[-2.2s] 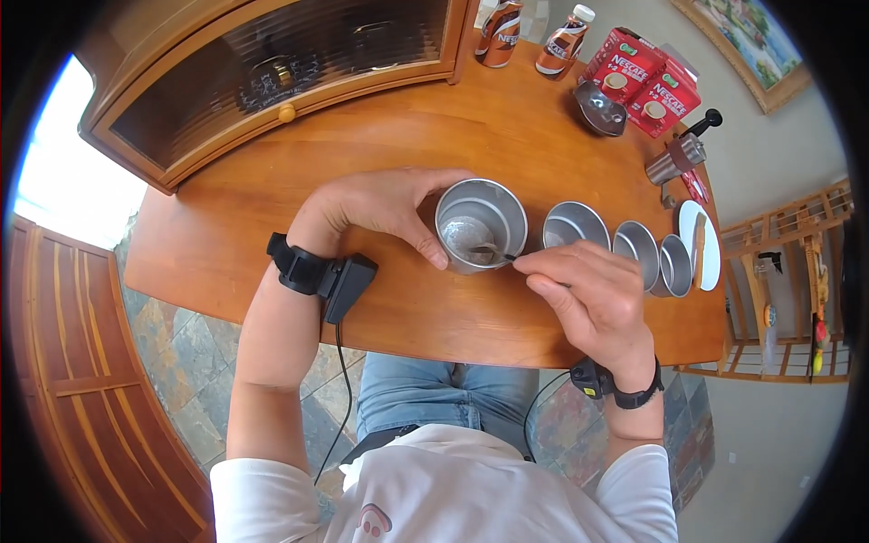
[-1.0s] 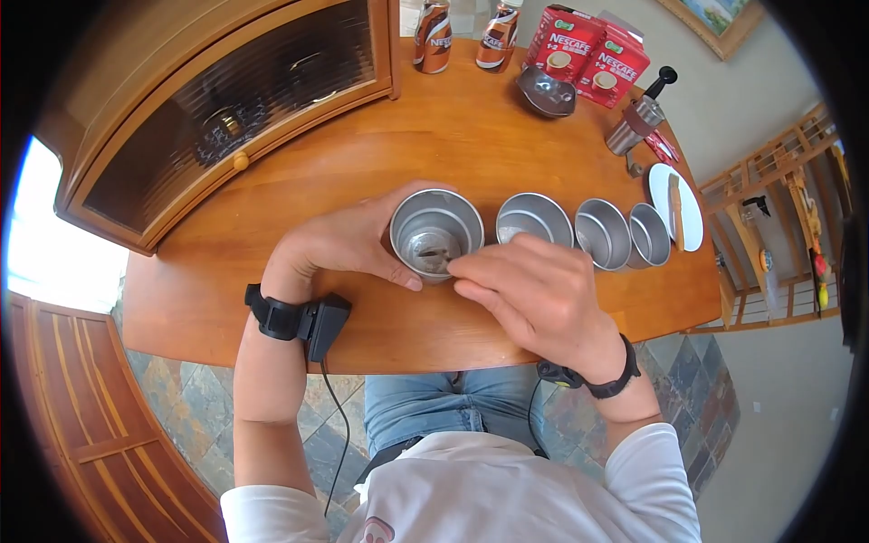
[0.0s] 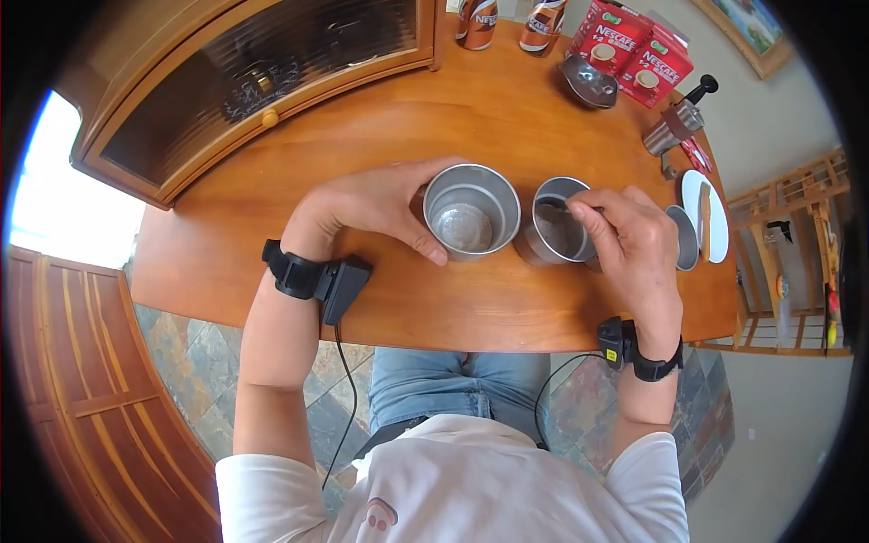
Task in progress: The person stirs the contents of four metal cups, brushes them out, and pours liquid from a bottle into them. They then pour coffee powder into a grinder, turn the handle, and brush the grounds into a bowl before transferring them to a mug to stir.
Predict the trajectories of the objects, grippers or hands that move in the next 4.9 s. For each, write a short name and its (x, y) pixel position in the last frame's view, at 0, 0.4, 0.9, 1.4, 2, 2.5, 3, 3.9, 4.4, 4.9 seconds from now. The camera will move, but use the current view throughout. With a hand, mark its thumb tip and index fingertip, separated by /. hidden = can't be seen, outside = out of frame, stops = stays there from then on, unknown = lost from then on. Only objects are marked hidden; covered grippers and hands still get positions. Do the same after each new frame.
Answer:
metal cup: (471, 210) (472, 210) (471, 211) (474, 208) (474, 209) (473, 193) (478, 202) stops
gold spoon with black handle: (561, 206) (571, 203) (591, 259) (667, 247) (638, 225) (715, 253) (681, 252) (690, 266) (685, 249) (679, 259)
left hand: (443, 273)/(483, 183) (444, 275)/(484, 184) (445, 270)/(481, 180) (454, 265)/(484, 171) (456, 275)/(489, 173) (464, 258)/(480, 152) (471, 266)/(485, 166) (458, 280)/(498, 160) stops
right hand: (580, 208)/(583, 204) (590, 208)/(594, 206) (603, 300)/(613, 282) (699, 257)/(694, 251) (652, 226)/(653, 228) (749, 261)/(739, 255) (695, 238)/(689, 242) (705, 291)/(707, 287) (704, 245)/(701, 245) (741, 292)/(747, 288)

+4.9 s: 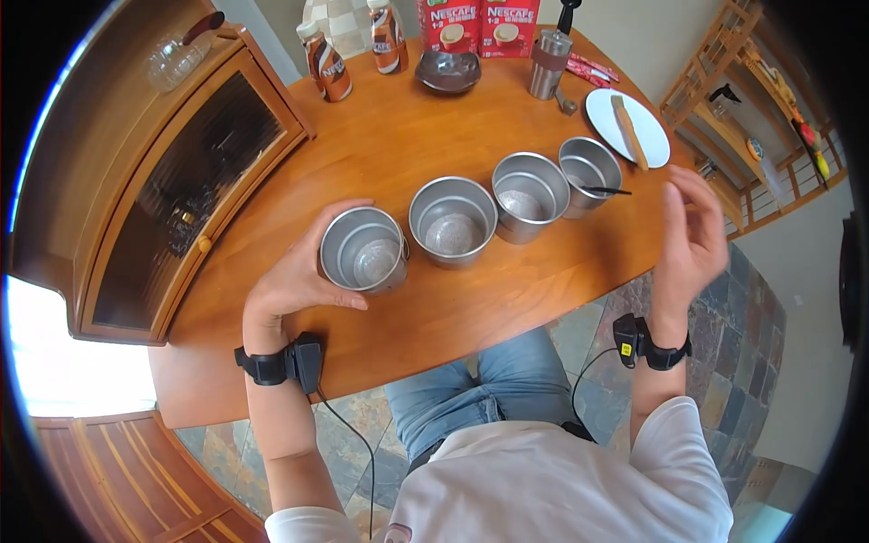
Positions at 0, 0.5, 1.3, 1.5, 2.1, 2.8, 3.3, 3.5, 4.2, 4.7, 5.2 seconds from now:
metal cup: (530, 194) (530, 194) (530, 194) (530, 194) (530, 194) (530, 194) (530, 194) (530, 194) (530, 194) (522, 167) (506, 132)
metal cup: (588, 174) (588, 174) (588, 174) (588, 174) (588, 163) (404, 145) (397, 152) stops
dark brown bowl: (448, 72) (448, 72) (448, 72) (448, 72) (448, 72) (448, 72) (450, 75) (482, 85) (567, 299) (538, 253) (543, 221)
left hand: (370, 314)/(368, 206) (374, 315)/(368, 203) (375, 311)/(367, 203) (371, 313)/(367, 203) (374, 310)/(363, 206) (375, 309)/(357, 208) (373, 310)/(357, 210) (374, 309)/(357, 210) (374, 304)/(357, 206) (375, 305)/(357, 207) (380, 298)/(359, 204)
right hand: (669, 186)/(675, 178) (639, 434)/(619, 405) (754, 340)/(731, 287) (649, 85)/(634, 76) (590, 142)/(583, 144) (429, 104)/(423, 120) (478, 92)/(474, 88) (507, 106)/(507, 102) (610, 335)/(609, 317) (583, 289)/(580, 271) (586, 261)/(582, 244)

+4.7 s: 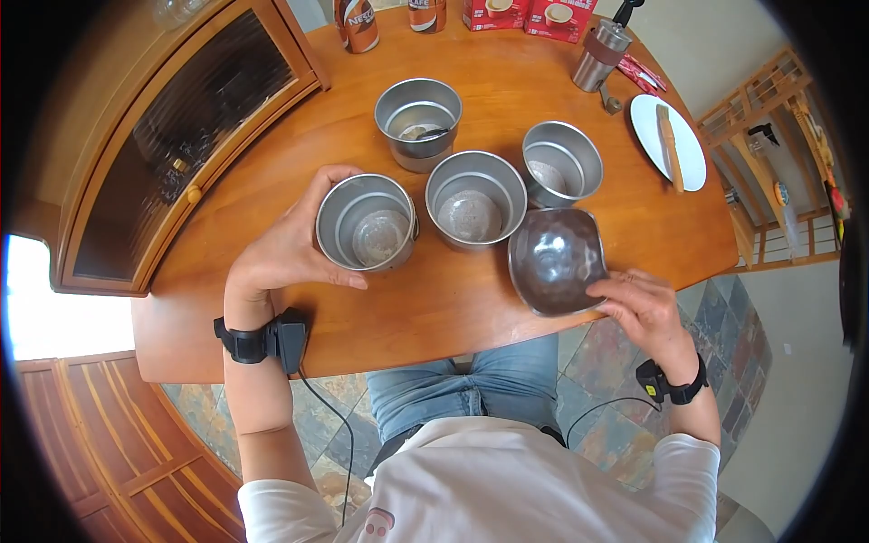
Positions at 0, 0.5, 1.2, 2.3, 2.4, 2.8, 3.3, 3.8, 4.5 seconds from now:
metal cup: (367, 223) (370, 221) (405, 205) stops
metal cup: (475, 200) (475, 200) (475, 200) (492, 168) (501, 157) (518, 152) stops
metal cup: (561, 164) (553, 123) (492, 84) stops
gold spoon with black handle: (429, 133) (429, 133) (429, 133) (429, 133) (429, 133) (429, 133) (410, 118) (429, 93) (492, 128)
dark brown bowl: (557, 261) (569, 226) (562, 245) stops
left hand: (368, 291)/(363, 175) (375, 284)/(366, 173) (421, 265)/(389, 164) stops
right hand: (596, 309)/(598, 290) (606, 279)/(605, 260) (557, 164)/(553, 133) (520, 144)/(528, 138) (526, 127)/(530, 120) (485, 111)/(484, 88) (409, 102)/(412, 100) (455, 102)/(447, 91) (548, 130)/(525, 109)

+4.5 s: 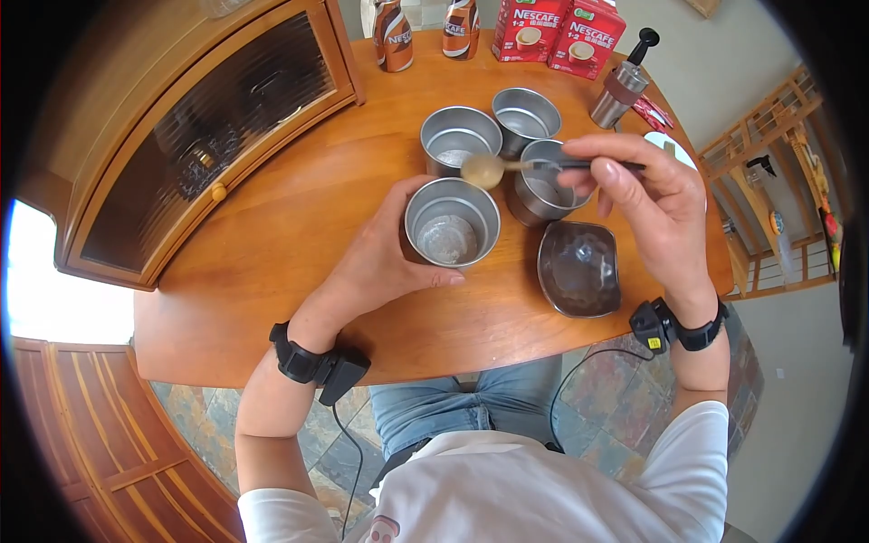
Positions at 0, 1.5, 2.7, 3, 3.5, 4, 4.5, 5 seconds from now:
metal cup: (452, 223) (534, 279) (581, 252) (580, 261) (566, 263) (558, 270) (556, 278) (549, 283)
gold spoon with black handle: (546, 164) (570, 317) (608, 277) stops
wooden-handled brush: (669, 148) (669, 148) (669, 148) (669, 148) (707, 186) (605, 286) (642, 302) (602, 315)
left hand: (462, 279)/(438, 181) (514, 336)/(535, 226) (564, 309)/(567, 202) (576, 311)/(530, 201) (559, 311)/(520, 202) (547, 324)/(516, 212) (541, 331)/(520, 221) (528, 350)/(522, 222)
right hand: (594, 172)/(577, 151) (600, 340)/(602, 326) (631, 300)/(627, 280) (689, 230)/(701, 217) (746, 238)/(743, 221) (656, 305)/(665, 276) (673, 323)/(671, 293) (619, 330)/(630, 310)

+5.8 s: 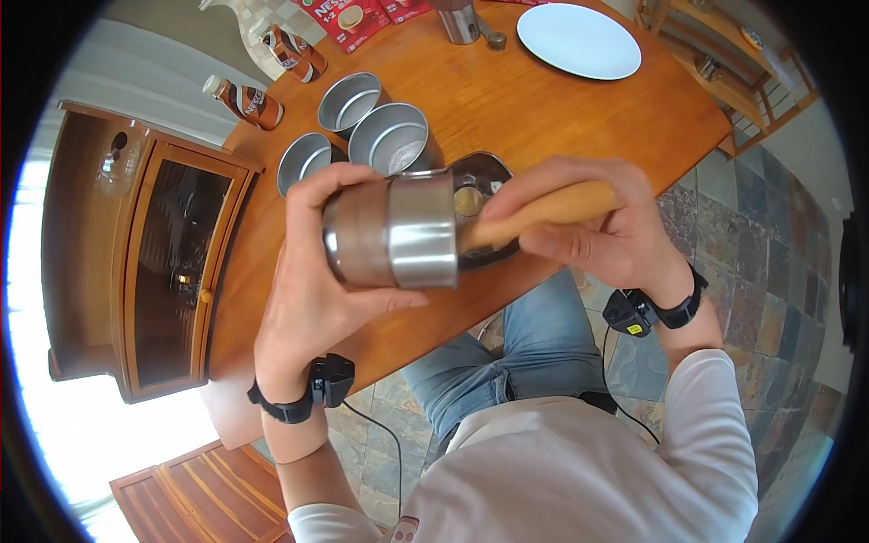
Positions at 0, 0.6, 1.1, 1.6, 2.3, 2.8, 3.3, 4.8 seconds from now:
metal cup: (392, 231) (470, 222) (255, 271) (247, 280) stops
metal cup: (308, 162) (308, 162) (308, 162) (308, 162) (308, 162) (302, 209) (347, 258) (359, 273)
gold spoon with black handle: (468, 201) (468, 201) (468, 201) (468, 201) (468, 201) (473, 199) (428, 224) (391, 265)
wooden-handled brush: (530, 216) (571, 216) (617, 116) (582, 82) (582, 50) stops
left hand: (428, 299)/(372, 181) (446, 261)/(488, 150) (207, 303)/(254, 244) (274, 285)/(233, 274) (314, 238)/(248, 212) (343, 223)/(306, 192) (382, 299)/(328, 220) (391, 321)/(342, 226)
right hand: (519, 236)/(505, 208) (589, 243)/(589, 211) (692, 147)/(669, 113) (635, 87)/(614, 70) (587, 85)/(586, 52) (550, 190)/(543, 172) (530, 242)/(502, 222) (438, 285)/(412, 260)

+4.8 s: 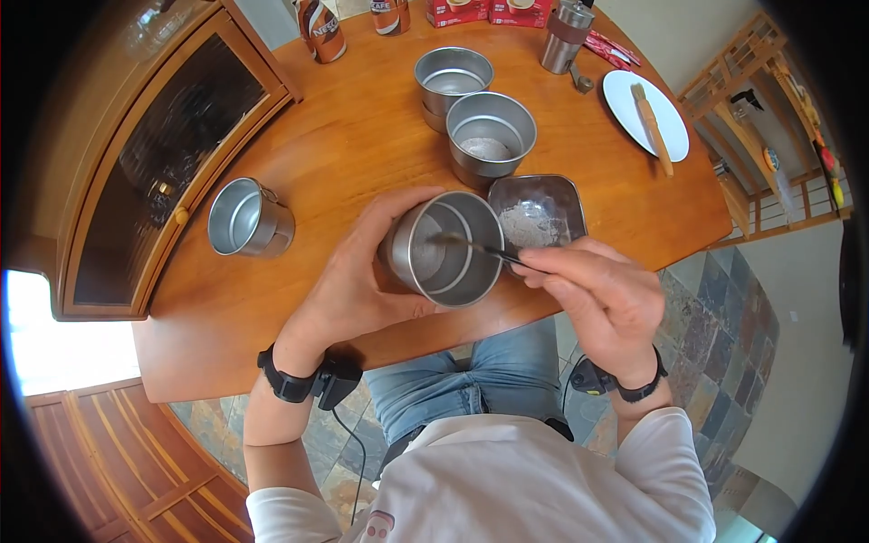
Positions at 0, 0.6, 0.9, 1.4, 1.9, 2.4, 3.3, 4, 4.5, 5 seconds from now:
metal cup: (445, 248) (410, 232) (416, 228) (445, 224) (580, 214) (589, 220) (447, 251) (440, 237) (430, 249) (430, 250)
gold spoon with black handle: (497, 252) (460, 257) (455, 273) (600, 231) (628, 228) stops
wooden-handled brush: (652, 128) (652, 128) (652, 128) (652, 128) (652, 128) (656, 131) (527, 266) (505, 267) (533, 247) (509, 262)
left hand: (443, 309)/(437, 191) (428, 252)/(377, 181) (419, 249)/(382, 177) (454, 280)/(412, 176) (525, 251)/(589, 192) (534, 237)/(605, 221) (432, 314)/(422, 180) (423, 311)/(414, 176) (420, 305)/(417, 171) (411, 297)/(416, 168)
right hand: (537, 287)/(532, 255) (505, 319)/(496, 292) (506, 317)/(492, 297) (632, 235)/(617, 224) (658, 217)/(657, 197) (662, 173)/(672, 149) (557, 282)/(568, 240) (518, 314)/(548, 284) (556, 273)/(578, 237) (530, 300)/(545, 257)

